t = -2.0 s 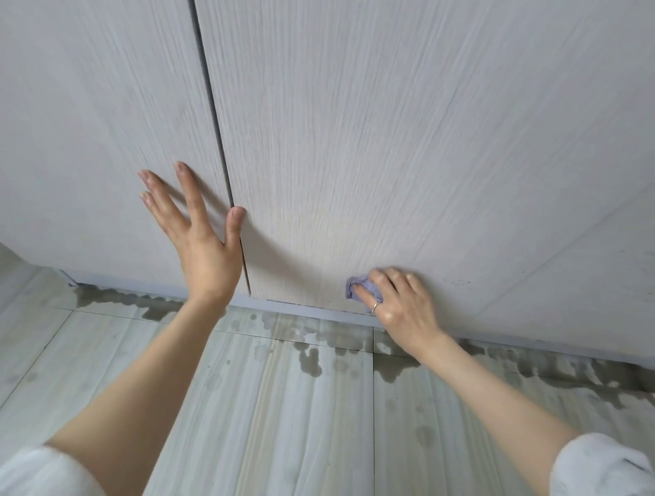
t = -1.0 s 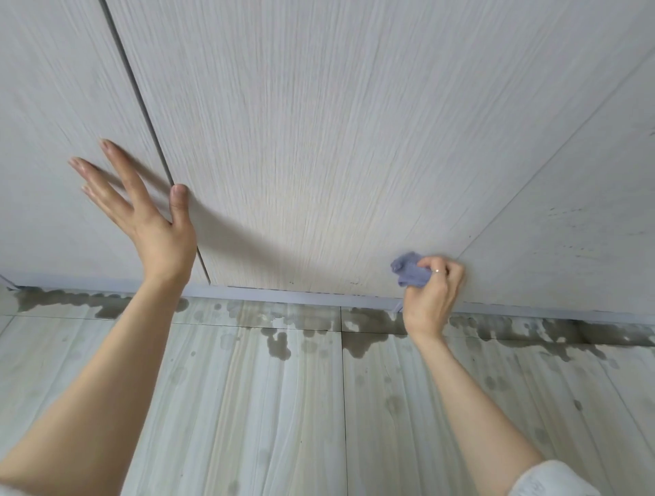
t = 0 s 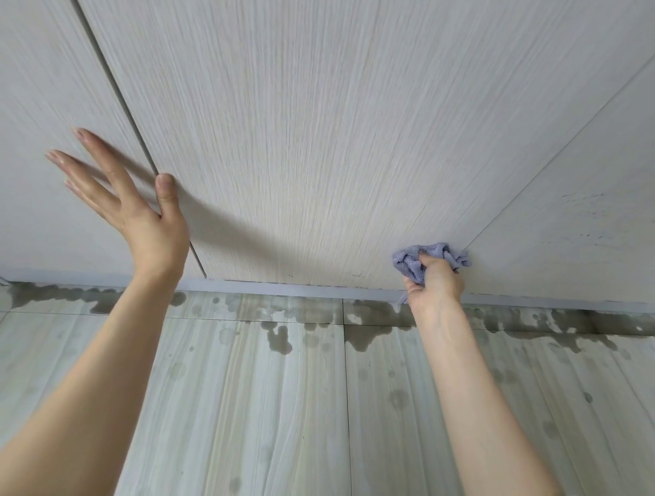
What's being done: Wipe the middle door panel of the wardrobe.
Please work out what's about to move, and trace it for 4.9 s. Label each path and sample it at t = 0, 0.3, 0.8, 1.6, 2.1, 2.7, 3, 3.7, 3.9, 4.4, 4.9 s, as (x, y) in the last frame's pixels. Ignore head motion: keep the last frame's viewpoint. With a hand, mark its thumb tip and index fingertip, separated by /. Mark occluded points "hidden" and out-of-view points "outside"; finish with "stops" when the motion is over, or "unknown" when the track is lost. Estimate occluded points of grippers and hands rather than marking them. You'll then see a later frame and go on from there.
purple-gray cleaning cloth: (422, 260) (396, 292) (356, 291) (304, 268) (249, 280) (215, 282) (208, 288) (325, 296) (376, 297) (414, 288) hidden
left hand: (162, 166)/(86, 143) (159, 166)/(86, 145) (163, 164)/(88, 148) (166, 172)/(97, 151) (168, 177)/(100, 151) (173, 186)/(102, 154) (173, 188)/(102, 157) (172, 201)/(120, 185) (186, 213)/(139, 189) (203, 259)/(181, 219) unknown
right hand: (410, 259)/(430, 252) (394, 300)/(409, 286) (355, 293)/(365, 282) (297, 268)/(307, 264) (249, 281)/(259, 274) (217, 278)/(223, 273) (205, 287)/(211, 280) (325, 300)/(328, 286) (375, 302)/(382, 292) (411, 286)/(419, 281) unknown

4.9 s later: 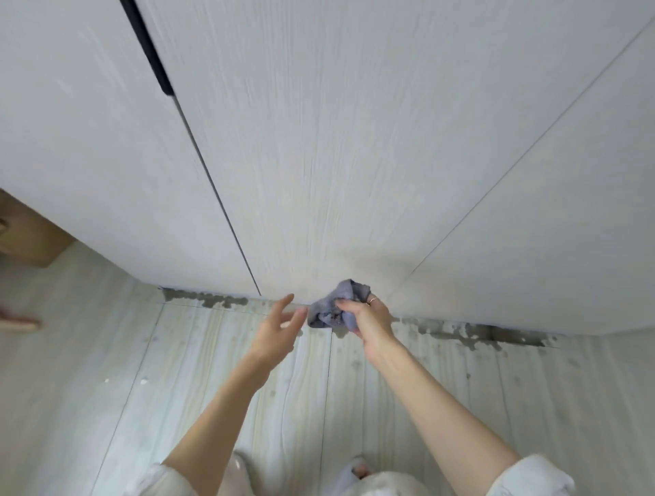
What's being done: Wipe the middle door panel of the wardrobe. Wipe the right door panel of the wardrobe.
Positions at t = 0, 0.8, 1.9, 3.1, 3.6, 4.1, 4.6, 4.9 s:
purple-gray cleaning cloth: (336, 307) (231, 282) (212, 276) (247, 286) (237, 157) hidden hidden hidden
left hand: (304, 307)/(298, 293) (185, 316)/(195, 293) (151, 255)/(138, 241) (193, 272)/(181, 261) (162, 218)/(185, 210) unknown
right hand: (337, 301)/(345, 292) (238, 289)/(233, 274) (213, 269)/(214, 262) (249, 275)/(255, 275) (263, 179)/(251, 146) unknown

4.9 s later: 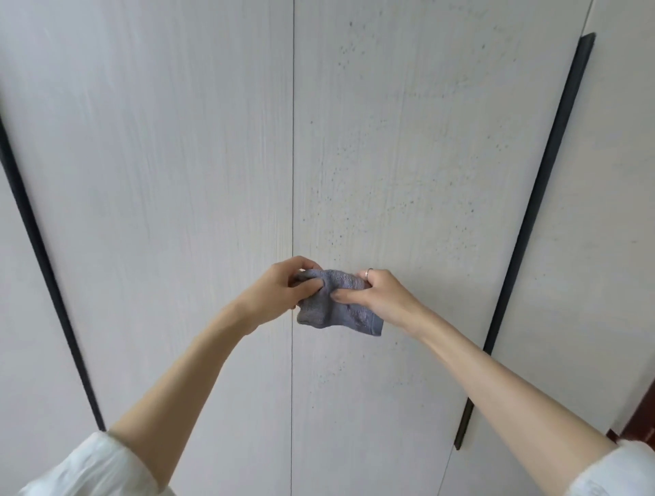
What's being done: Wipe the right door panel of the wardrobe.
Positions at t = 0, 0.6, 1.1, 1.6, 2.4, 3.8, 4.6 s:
purple-gray cleaning cloth: (338, 303) (353, 255) (425, 17) outside outside outside outside
left hand: (319, 281)/(321, 279) (324, 258)/(354, 247) (332, 35)/(359, 13) outside outside outside outside
right hand: (329, 295)/(347, 295) (364, 225)/(343, 240) (415, 5)/outside outside outside outside outside

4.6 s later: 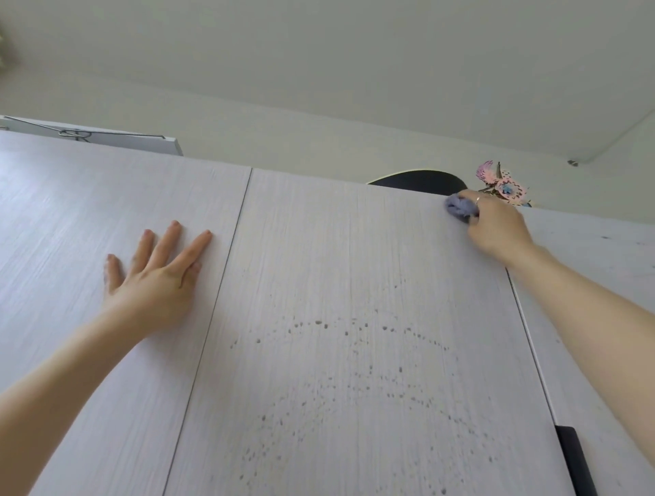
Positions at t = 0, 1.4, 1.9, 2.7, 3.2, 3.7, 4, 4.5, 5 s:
purple-gray cleaning cloth: (461, 208) (363, 305) (340, 263) (246, 299) (204, 425) (227, 458) (302, 359) (356, 388) (421, 407)
left hand: (193, 256)/(205, 226) (191, 278)/(202, 245) (188, 285)/(200, 249) (179, 297)/(192, 257) (149, 349)/(158, 301) (141, 389)/(159, 331) (133, 406)/(154, 344) stops
right hand: (476, 219)/(454, 199) (358, 306)/(353, 282) (332, 264)/(334, 245) (248, 300)/(241, 276) (196, 429)/(198, 407) (264, 468)/(231, 448) (308, 364)/(300, 343) (361, 391)/(349, 367) (428, 413)/(418, 385)

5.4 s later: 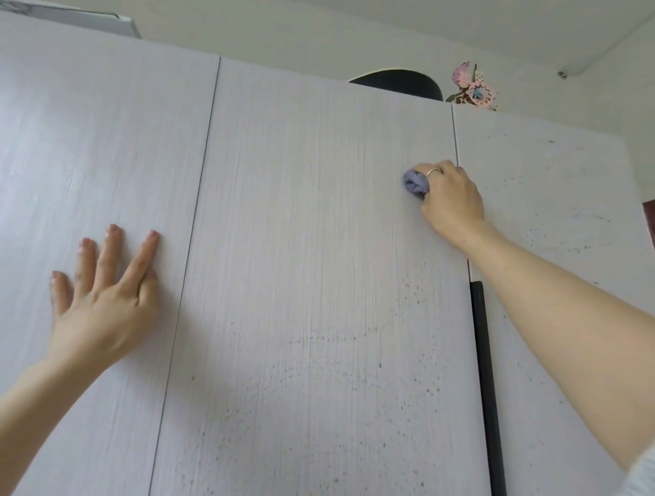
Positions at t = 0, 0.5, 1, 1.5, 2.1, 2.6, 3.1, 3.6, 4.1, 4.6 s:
purple-gray cleaning cloth: (416, 183) (428, 230) (425, 332) (434, 428) (357, 400) (395, 371) (407, 355) (356, 298) (299, 313) (251, 302)
left hand: (144, 278)/(156, 231) (154, 281)/(144, 244) (151, 307)/(155, 264) (147, 319)/(152, 276) (146, 331)/(153, 286) (144, 343)/(144, 299) (145, 345)/(146, 300) (145, 346)/(145, 302) (143, 348)/(144, 302) (143, 351)/(138, 306)
right hand: (439, 194)/(424, 173) (454, 246)/(428, 221) (446, 353)/(420, 318) (456, 466)/(429, 415) (357, 408)/(348, 387) (392, 368)/(387, 345) (405, 363)/(399, 332) (360, 308)/(357, 281) (300, 324)/(302, 294) (257, 312)/(254, 290)

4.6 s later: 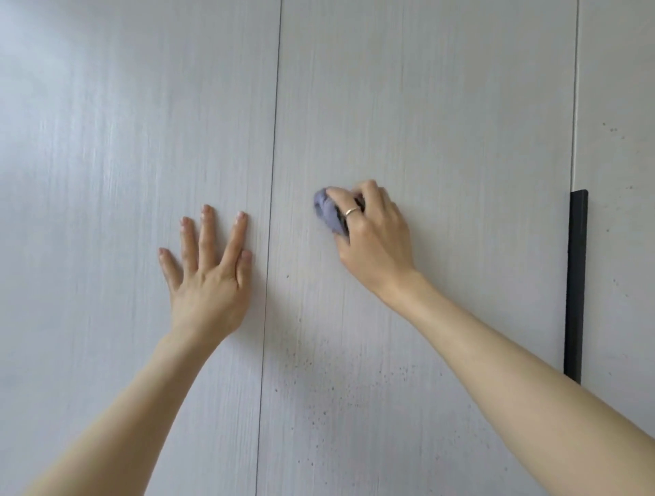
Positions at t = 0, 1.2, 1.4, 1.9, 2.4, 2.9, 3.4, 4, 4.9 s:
purple-gray cleaning cloth: (333, 210) (282, 421) (326, 284) (372, 326) (415, 358) (469, 376) (514, 370) (526, 373) (483, 474)
left hand: (243, 250)/(234, 211) (225, 327)/(214, 286) (225, 327)/(218, 285) (230, 343)/(222, 301) (232, 352)/(224, 310) (235, 359)/(223, 318) (236, 362)/(225, 322) (239, 381)/(228, 338) (238, 403)/(226, 361)
right hand: (339, 218)/(335, 198) (293, 395)/(280, 396) (336, 292)/(327, 269) (378, 333)/(371, 310) (421, 360)/(415, 340) (481, 390)/(467, 363) (529, 397)/(516, 361) (547, 404)/(534, 367) (484, 487)/(475, 450)

